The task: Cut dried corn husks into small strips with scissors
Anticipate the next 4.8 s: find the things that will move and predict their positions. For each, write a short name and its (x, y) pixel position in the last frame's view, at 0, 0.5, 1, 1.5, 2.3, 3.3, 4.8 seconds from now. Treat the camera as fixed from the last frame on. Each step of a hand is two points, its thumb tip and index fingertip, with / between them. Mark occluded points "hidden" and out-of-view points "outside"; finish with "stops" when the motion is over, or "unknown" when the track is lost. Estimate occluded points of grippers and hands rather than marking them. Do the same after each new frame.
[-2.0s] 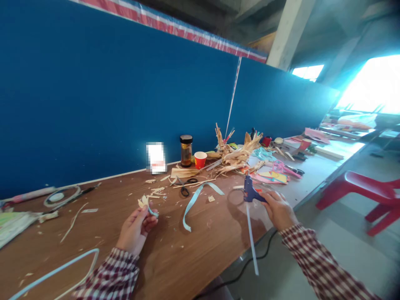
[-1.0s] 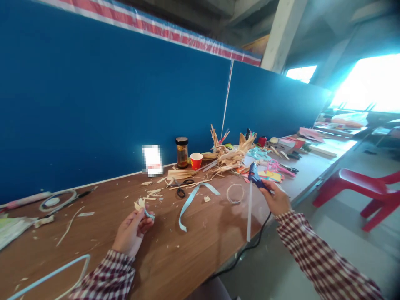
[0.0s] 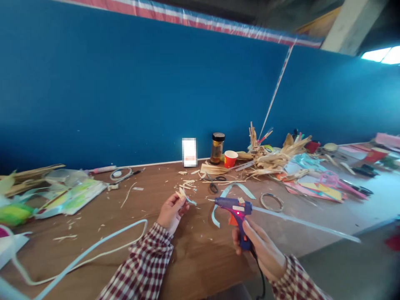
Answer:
blue hot glue gun: (237, 211) (227, 212) (229, 211) (227, 214) stops
corn husk flower with blue stem: (183, 196) (188, 199) stops
right hand: (242, 221)/(234, 227) (232, 219)/(228, 233) (235, 218)/(232, 235) (235, 217)/(232, 240) (237, 217)/(234, 237) (237, 218)/(235, 240) (234, 216)/(230, 238)

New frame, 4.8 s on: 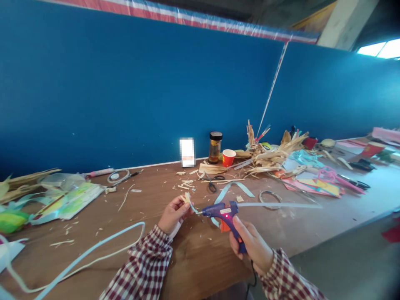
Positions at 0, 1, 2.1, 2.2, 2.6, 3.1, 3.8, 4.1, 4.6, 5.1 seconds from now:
blue hot glue gun: (226, 214) (227, 211) (228, 213) (226, 214) (226, 215) (226, 214) (281, 193) (276, 198) (275, 192) (280, 195)
right hand: (233, 215)/(229, 237) (234, 214)/(232, 235) (235, 215)/(232, 235) (234, 216)/(228, 234) (234, 217)/(229, 235) (233, 216)/(231, 237) (289, 204)/(289, 199) (285, 207)/(283, 201) (283, 200)/(283, 196) (300, 208)/(295, 204)

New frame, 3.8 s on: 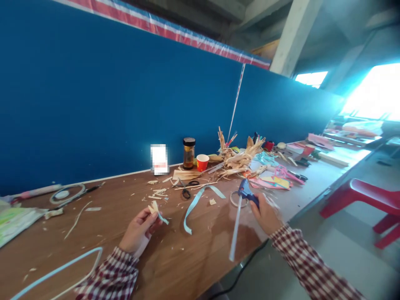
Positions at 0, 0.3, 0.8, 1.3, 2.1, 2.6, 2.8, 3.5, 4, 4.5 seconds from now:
small corn husk scrap: (212, 202) (212, 202) (212, 202) (212, 202) (182, 208) (168, 220) (169, 222) (159, 241) (171, 220) hidden
left hand: (159, 214)/(157, 210) (160, 215)/(157, 210) (160, 214)/(158, 211) (160, 214)/(160, 206) (158, 213)/(158, 213) (164, 218)/(161, 215) (165, 218)/(163, 217) (165, 217)/(162, 215) stops
right hand: (252, 201)/(253, 197) (251, 204)/(249, 199) (249, 199)/(249, 194) (260, 204)/(257, 201) (185, 207)/(184, 207) (172, 219)/(169, 221) (175, 220)/(169, 224) (172, 239)/(160, 243) (180, 218)/(173, 218) (197, 209)/(188, 205)

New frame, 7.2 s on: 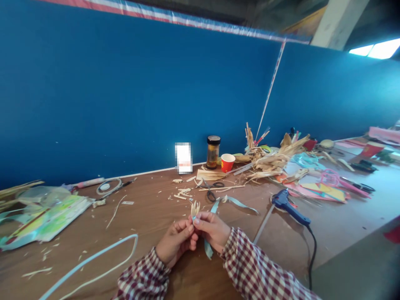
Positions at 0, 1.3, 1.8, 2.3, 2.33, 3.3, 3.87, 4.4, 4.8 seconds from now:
corn husk flower with blue stem: (195, 211) (196, 205) (196, 206) (192, 209) (192, 210) (188, 214) stops
left hand: (196, 226)/(196, 230) (199, 221)/(200, 226) (199, 222)/(199, 231) (185, 217)/(182, 203) (185, 217)/(182, 204) (189, 221)/(186, 218) (188, 221)/(189, 219) stops
right hand: (195, 221)/(193, 224) (197, 211)/(193, 215) (194, 215)/(191, 219) (196, 216)/(192, 219) stops

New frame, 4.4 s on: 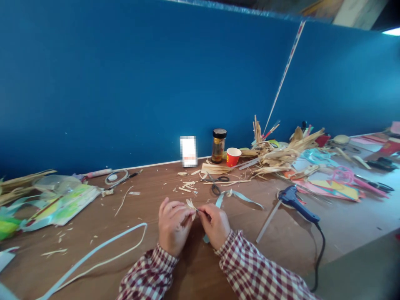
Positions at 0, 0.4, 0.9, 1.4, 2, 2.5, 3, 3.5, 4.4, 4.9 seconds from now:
left hand: (192, 213)/(194, 213) (191, 213)/(194, 212) (192, 213)/(195, 211) (194, 213)/(197, 212) (192, 211)/(191, 200) (191, 212)/(193, 210) (192, 212)/(192, 200) (191, 211)/(193, 209) (192, 213)/(194, 206) (193, 214)/(195, 212)
right hand: (201, 212)/(196, 212) (201, 211)/(196, 213) (203, 211)/(196, 211) (201, 212)/(196, 213) (202, 208)/(196, 207) (200, 211)/(193, 211) (199, 212)/(191, 209) (200, 211)/(192, 205) (197, 214)/(189, 211) (197, 213)/(189, 212)

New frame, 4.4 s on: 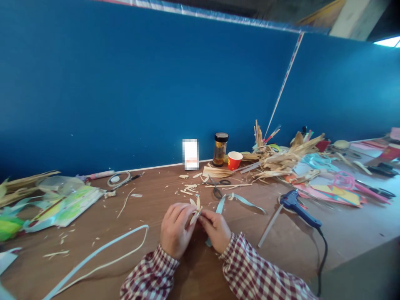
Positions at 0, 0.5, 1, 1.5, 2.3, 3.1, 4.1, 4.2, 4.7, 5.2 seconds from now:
corn husk flower with blue stem: (197, 209) (197, 208) (197, 212) (203, 211) (201, 204) (198, 210) (196, 212) (195, 212) (183, 207) (144, 184)
left hand: (194, 215)/(196, 208) (196, 217)/(198, 215) (197, 218)/(201, 208) (200, 222)/(206, 209) (201, 216)/(203, 206) (197, 213)/(196, 221) (180, 201)/(196, 209) (182, 201)/(196, 210) (184, 203)/(190, 205) (190, 206)/(193, 199)
right hand: (199, 216)/(191, 214) (199, 216)/(191, 215) (200, 218)/(189, 213) (201, 217)/(192, 215) (200, 212)/(199, 210) (199, 214)/(198, 216) (198, 216)/(194, 215) (198, 215)/(195, 215) (181, 214)/(178, 212) (150, 187)/(149, 187)

